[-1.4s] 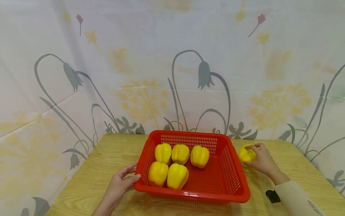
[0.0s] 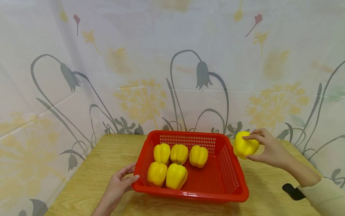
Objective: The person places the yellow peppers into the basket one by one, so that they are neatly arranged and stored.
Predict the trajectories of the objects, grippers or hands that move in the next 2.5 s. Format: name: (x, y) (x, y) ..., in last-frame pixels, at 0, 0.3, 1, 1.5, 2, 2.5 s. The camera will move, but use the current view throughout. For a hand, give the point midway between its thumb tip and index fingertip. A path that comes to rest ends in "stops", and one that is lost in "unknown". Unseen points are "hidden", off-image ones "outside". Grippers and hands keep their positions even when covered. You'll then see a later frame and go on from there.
yellow bell pepper: (245, 145) (239, 145) (220, 146) (205, 153) (196, 168) hidden
right hand: (245, 148) (240, 149) (221, 149) (204, 156) (196, 170) unknown

